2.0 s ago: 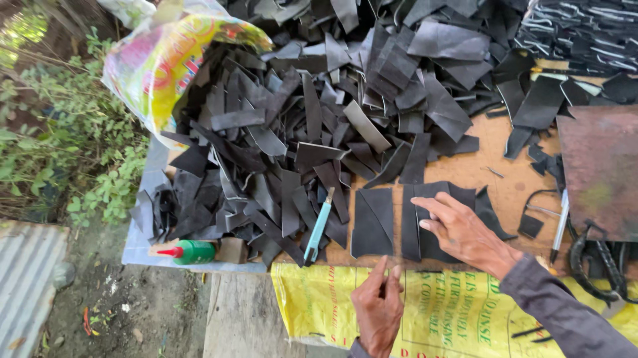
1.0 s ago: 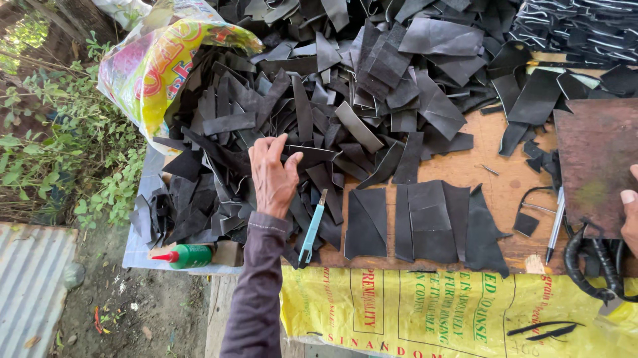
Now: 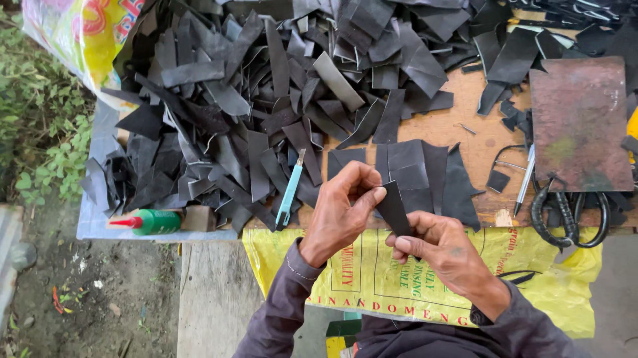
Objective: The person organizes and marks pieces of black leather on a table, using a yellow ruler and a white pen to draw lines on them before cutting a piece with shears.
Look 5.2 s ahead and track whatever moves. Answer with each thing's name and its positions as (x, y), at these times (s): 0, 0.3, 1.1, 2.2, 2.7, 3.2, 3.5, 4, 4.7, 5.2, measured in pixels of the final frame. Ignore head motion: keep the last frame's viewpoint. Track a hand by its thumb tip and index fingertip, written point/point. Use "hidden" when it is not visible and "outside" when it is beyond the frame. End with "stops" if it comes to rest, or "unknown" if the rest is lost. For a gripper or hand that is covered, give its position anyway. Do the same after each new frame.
short tapered black leather scrap: (393, 209) (385, 215) (378, 265) (218, 150) stops
long tapered black leather strip: hidden hidden hidden hidden hidden outside (161, 23) (387, 200) (388, 275) (398, 260)
left hand: (381, 192)/(378, 184) (373, 214)/(375, 197) (374, 257)/(380, 243) (202, 146)/(187, 138) (186, 64)/(166, 61) (136, 9)/(125, 10) (187, 36)/(187, 57) (385, 170)/(376, 179) (369, 294)/(368, 288) (399, 282)/(395, 272)
right hand: (397, 240)/(388, 232) (396, 249)/(391, 251) (386, 287)/(373, 259) (403, 279)/(401, 244) (407, 270)/(402, 240) (411, 270)/(408, 241) (413, 258)/(408, 235) (397, 213)/(386, 217) (419, 254)/(409, 252) (408, 262)/(410, 218)

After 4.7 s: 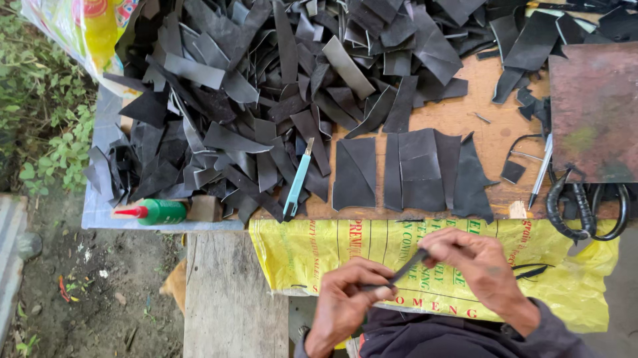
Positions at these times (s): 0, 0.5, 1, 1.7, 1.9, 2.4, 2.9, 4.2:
long tapered black leather strip: (404, 271) (415, 256) (320, 214) (324, 206) (323, 206) (320, 206) (320, 204) (347, 216)
left hand: (386, 290)/(385, 284) (415, 278)/(412, 268) (332, 212)/(334, 206) (339, 205)/(330, 194) (337, 205)/(329, 194) (332, 203)/(326, 193) (333, 203)/(326, 194) (344, 207)/(346, 186)
right hand: (435, 250)/(424, 249) (425, 258)/(427, 213) (392, 195)/(385, 185) (383, 192)/(370, 174) (380, 191)/(367, 173) (375, 192)/(362, 171) (375, 189)/(357, 167) (367, 250)/(356, 243)

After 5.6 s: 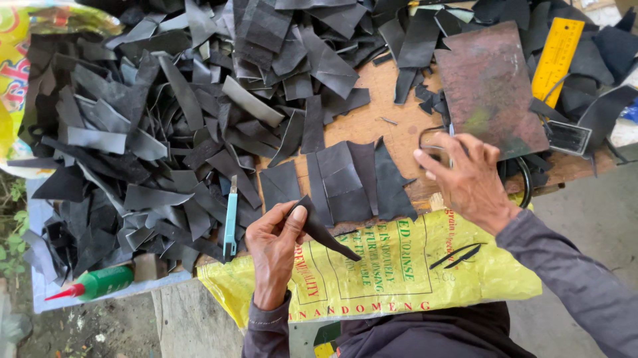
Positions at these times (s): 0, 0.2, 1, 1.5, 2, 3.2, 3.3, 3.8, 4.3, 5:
long tapered black leather strip: (322, 232) (316, 236) (328, 135) (423, 123) (417, 126) (274, 234) stops
left hand: (301, 210)/(304, 205) (297, 213)/(299, 208) (302, 110)/(307, 99) (415, 96)/(418, 92) (413, 91)/(415, 85) (262, 205)/(263, 196) stops
right hand: (436, 177)/(418, 158) (446, 154)/(434, 133) (443, 156)/(431, 134) (451, 154)/(448, 132) (452, 154)/(447, 135) (311, 210)/(299, 203) (311, 208)/(299, 202) (310, 205)/(280, 191) (306, 200)/(281, 189) (310, 196)/(275, 181)

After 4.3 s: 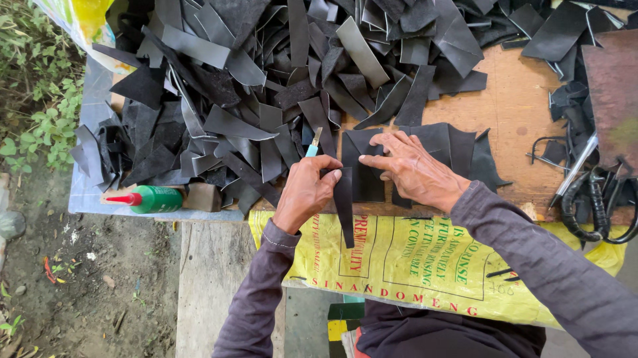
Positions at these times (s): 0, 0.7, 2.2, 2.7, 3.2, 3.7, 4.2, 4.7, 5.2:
long tapered black leather strip: (344, 204) (351, 206) (376, 197) (368, 196) (366, 194) (461, 184) (496, 164) (407, 161) (401, 159)
left hand: (338, 171)/(338, 165) (340, 170)/(340, 164) (349, 162)/(348, 155) (350, 165)/(349, 157) (345, 164)/(345, 156) (413, 143)/(412, 138) (430, 123)/(429, 117) (385, 132)/(384, 123) (385, 127)/(384, 118)
right hand: (386, 178)/(363, 160) (392, 175)/(360, 150) (440, 192)/(432, 179) (412, 188)/(396, 168) (417, 188)/(398, 164) (439, 204)/(430, 199) (442, 215)/(438, 217) (421, 196)/(414, 176) (416, 198)/(407, 177)

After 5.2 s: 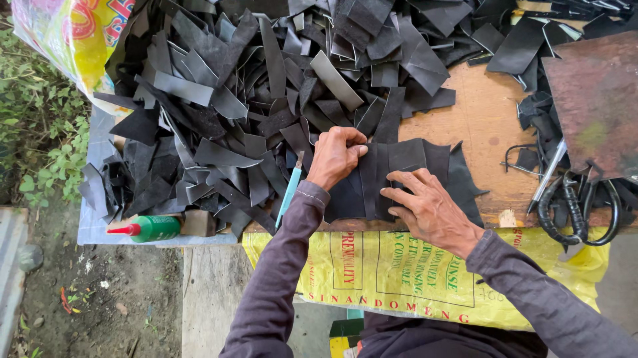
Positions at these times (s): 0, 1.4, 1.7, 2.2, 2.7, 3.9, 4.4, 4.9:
long tapered black leather strip: (369, 179) (555, 176) (558, 174) (548, 178) stops
white pen: (547, 175) hidden hidden (557, 174) (556, 205) (524, 247) (536, 233) (502, 249)
yellow try-square ruler: outside outside outside outside outside outside (633, 140) (587, 192)
left hand: (364, 148)/(362, 139) (505, 151)/(501, 146) (509, 151)/(511, 143) (551, 195)/(531, 192) (532, 232)/(528, 220) (531, 269)/(526, 269) (542, 255)/(538, 263) (515, 264)/(520, 256)
right hand: (395, 212)/(385, 193) (538, 174)/(534, 159) (541, 175)/(540, 160) (631, 191)/outside (582, 219)/(600, 203) outside unknown

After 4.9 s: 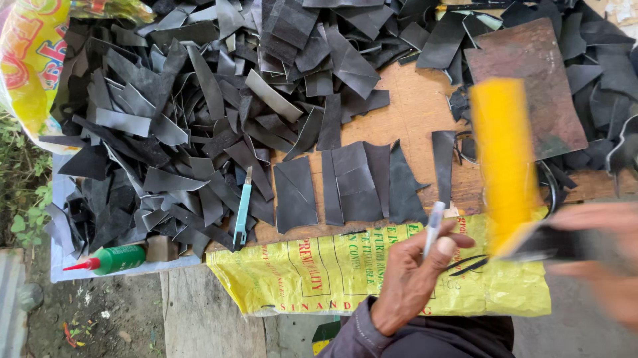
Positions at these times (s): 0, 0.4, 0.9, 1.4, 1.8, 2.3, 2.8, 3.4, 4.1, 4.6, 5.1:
long tapered black leather strip: (444, 165) (444, 165) (444, 165) (444, 165) (444, 168) (438, 170) (438, 170) (438, 170) (438, 170) (440, 174) (431, 170)
white pen: (432, 233) (323, 240) (320, 240) (326, 239) (331, 239) (420, 241) (411, 240) (408, 236) (405, 236) (379, 245) (406, 238)
yellow try-square ruler: (504, 169) (341, 194) (341, 194) (347, 192) (357, 192) (463, 203) (451, 200) (450, 192) (446, 192) (425, 195) (453, 194)
left hand: (446, 245)/(456, 236) (352, 243)/(364, 245) (345, 243)/(357, 241) (353, 246)/(362, 241) (360, 244)/(370, 244) (442, 248)/(455, 262) (433, 238)/(447, 247) (431, 233)/(444, 245) (427, 233)/(436, 247) (408, 245)/(417, 254) (430, 239)/(447, 250)
right hand: (523, 271)/(531, 232) (455, 200)/(448, 182) (465, 160)/(458, 139) (463, 168)/(457, 152) (448, 183)/(448, 157) (449, 181)/(453, 133) (465, 170)/(456, 131) (472, 157)/(463, 127) (451, 173)/(444, 152) (444, 184)/(444, 143) (463, 167)/(450, 141)

